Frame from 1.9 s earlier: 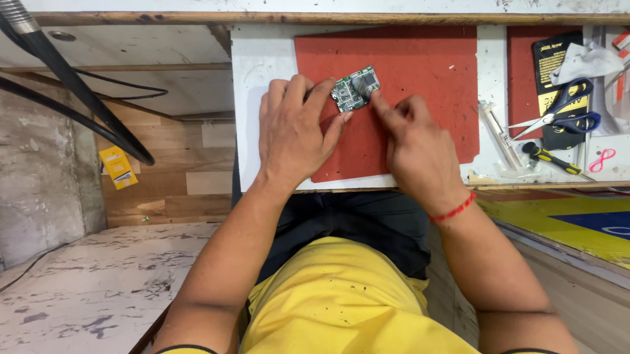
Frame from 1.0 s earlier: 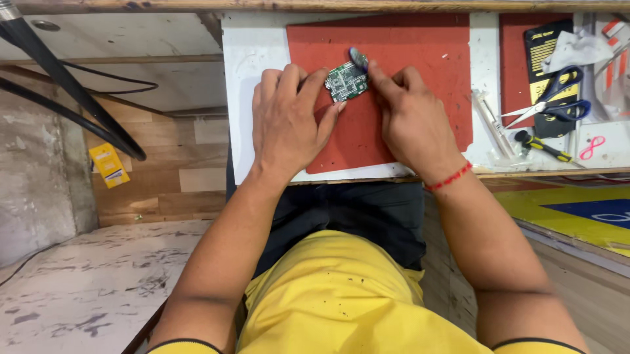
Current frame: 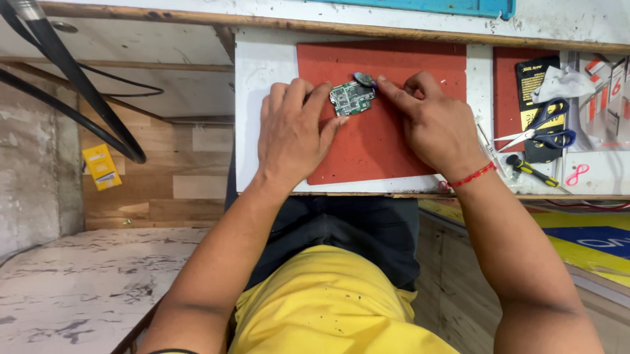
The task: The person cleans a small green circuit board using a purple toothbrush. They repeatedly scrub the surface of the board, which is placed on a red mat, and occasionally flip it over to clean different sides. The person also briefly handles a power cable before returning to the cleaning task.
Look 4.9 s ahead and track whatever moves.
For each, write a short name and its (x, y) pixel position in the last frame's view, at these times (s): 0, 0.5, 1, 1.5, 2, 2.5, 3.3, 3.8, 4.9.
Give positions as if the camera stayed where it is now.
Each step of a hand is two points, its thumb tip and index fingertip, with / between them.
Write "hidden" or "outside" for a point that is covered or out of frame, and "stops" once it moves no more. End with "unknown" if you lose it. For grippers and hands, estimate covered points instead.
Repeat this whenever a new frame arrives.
small green circuit board: (351, 98) (355, 94) (360, 88) (355, 91) (355, 91) (355, 91) (355, 91) (367, 84) (378, 99)
purple toothbrush: (372, 84) (354, 93) (348, 104) (346, 113) (304, 122) (327, 136) (314, 131) (310, 124) (324, 125)
left hand: (343, 124)/(330, 87) (341, 121)/(325, 84) (338, 115)/(326, 84) (342, 130)/(337, 112) (302, 112)/(301, 103) (324, 152)/(321, 133) (307, 152)/(311, 129) (302, 155)/(309, 134) (309, 154)/(322, 126)
right hand: (400, 120)/(367, 99) (396, 113)/(361, 90) (401, 113)/(366, 92) (360, 148)/(351, 114) (322, 169)/(310, 143) (349, 119)/(340, 102) (351, 95)/(338, 84) (367, 109)/(358, 74) (374, 110)/(370, 89)

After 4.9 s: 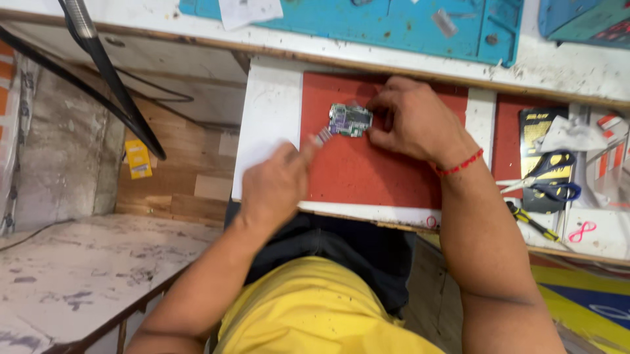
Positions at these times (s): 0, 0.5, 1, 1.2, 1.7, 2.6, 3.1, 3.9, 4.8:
small green circuit board: (350, 120) (356, 115) (356, 112) (354, 111) (351, 112) (353, 109) (354, 110) (345, 102) (354, 102)
purple toothbrush: (321, 139) (312, 131) (321, 143) (322, 140) (313, 135) (319, 137) (318, 139) (323, 133) (335, 136)
right hand: (373, 129)/(371, 108) (374, 123)/(371, 99) (377, 124)/(376, 103) (375, 122)/(373, 99) (371, 124)/(367, 99) (371, 121)/(367, 97) (370, 124)/(366, 101) (371, 111)/(365, 86) (371, 115)/(367, 94)

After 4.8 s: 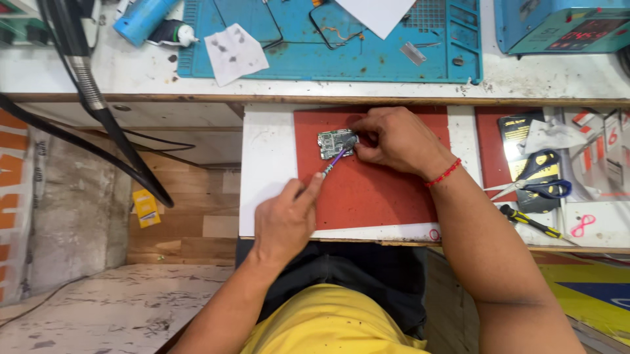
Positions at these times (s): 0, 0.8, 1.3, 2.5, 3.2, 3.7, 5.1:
purple toothbrush: (328, 169) (310, 157) (302, 156) (307, 173) (294, 161) (272, 157) (350, 152)
left hand: (302, 191)/(312, 167) (301, 192)/(312, 169) (293, 188)/(307, 168) (285, 195)/(299, 174) (284, 196)/(297, 175) (274, 184)/(274, 165) (328, 172)/(315, 129)
right hand: (359, 147)/(353, 127) (360, 147)/(354, 125) (359, 149)/(353, 127) (356, 149)/(349, 128) (358, 147)/(351, 128) (351, 149)/(344, 126) (371, 186)/(350, 155)

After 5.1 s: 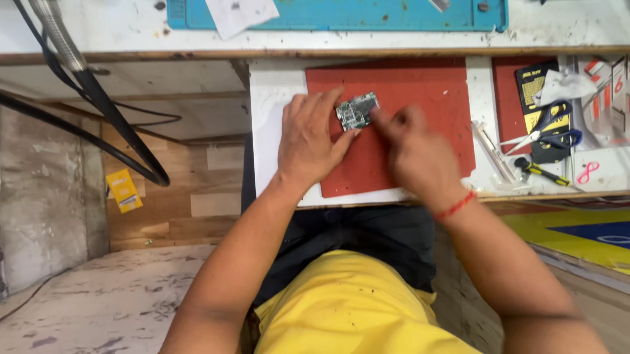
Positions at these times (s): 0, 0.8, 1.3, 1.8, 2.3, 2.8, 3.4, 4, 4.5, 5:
purple toothbrush: (372, 115) (376, 102) (345, 130) (365, 102) (369, 96) (375, 98) (371, 106) (363, 109) (363, 121) (369, 111)
left hand: (353, 137)/(340, 91) (356, 132)/(344, 92) (357, 138)/(341, 93) (359, 135)/(345, 96) (354, 133)/(344, 96) (354, 133)/(342, 100) (353, 132)/(343, 101) (353, 133)/(340, 107) (359, 135)/(347, 108) (356, 122)/(346, 90)
right hand: (396, 149)/(372, 118) (404, 134)/(380, 105) (396, 135)/(359, 117) (407, 124)/(364, 110) (399, 122)/(368, 102) (405, 129)/(383, 99) (394, 142)/(373, 113) (400, 130)/(371, 106) (405, 133)/(372, 116) (415, 134)/(381, 107)

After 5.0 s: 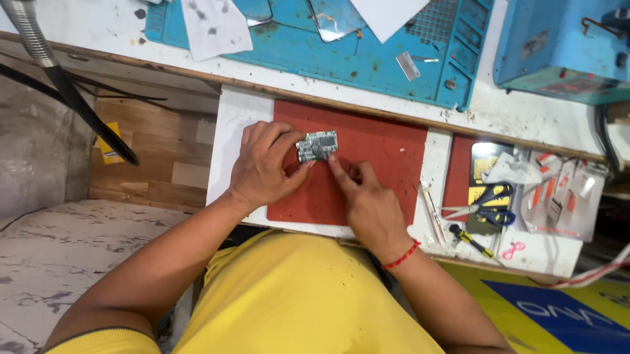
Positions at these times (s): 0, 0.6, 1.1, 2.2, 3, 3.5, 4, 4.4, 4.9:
small green circuit board: (317, 146) (320, 138) (334, 139) (343, 137) (342, 137) (343, 141) stops
purple toothbrush: (326, 155) (344, 134) (354, 140) (342, 143) (342, 138) (337, 145) (341, 149) (338, 145) (340, 152)
left hand: (309, 163)/(303, 133) (311, 159)/(306, 125) (326, 159)/(320, 112) (330, 161)/(327, 117) (331, 164)/(325, 122) stops
right hand: (363, 188)/(337, 155) (358, 178)/(345, 142) (362, 182)/(348, 147) (362, 176)/(347, 143) (372, 178)/(356, 142) (367, 176)/(345, 145) (362, 183)/(347, 153) (370, 175)/(352, 143) (363, 183)/(347, 148)

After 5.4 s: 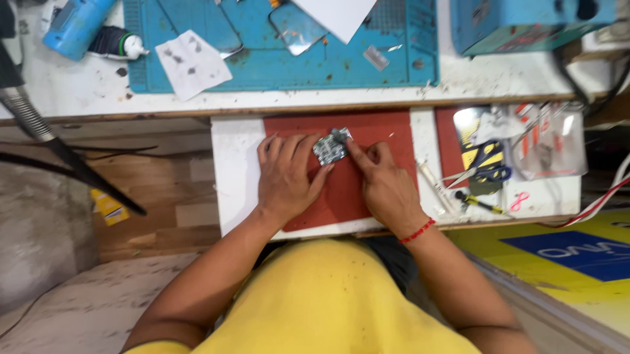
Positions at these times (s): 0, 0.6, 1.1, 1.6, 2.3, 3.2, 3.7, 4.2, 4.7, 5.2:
small green circuit board: (332, 147) (333, 146) (331, 145) (331, 141) (336, 144) (340, 156) (340, 145) (339, 133) (338, 128) (342, 139)
purple toothbrush: (344, 139) (345, 130) (349, 133) (341, 138) (333, 155) (350, 155) (339, 156) (343, 143) (332, 144) (355, 144)
right hand: (369, 170)/(348, 139) (366, 169)/(343, 141) (369, 171)/(351, 142) (368, 168)/(347, 138) (367, 175)/(342, 149) (383, 184)/(356, 155) (372, 182)/(350, 152) (368, 176)/(352, 140) (358, 174)/(339, 139) (377, 175)/(360, 144)

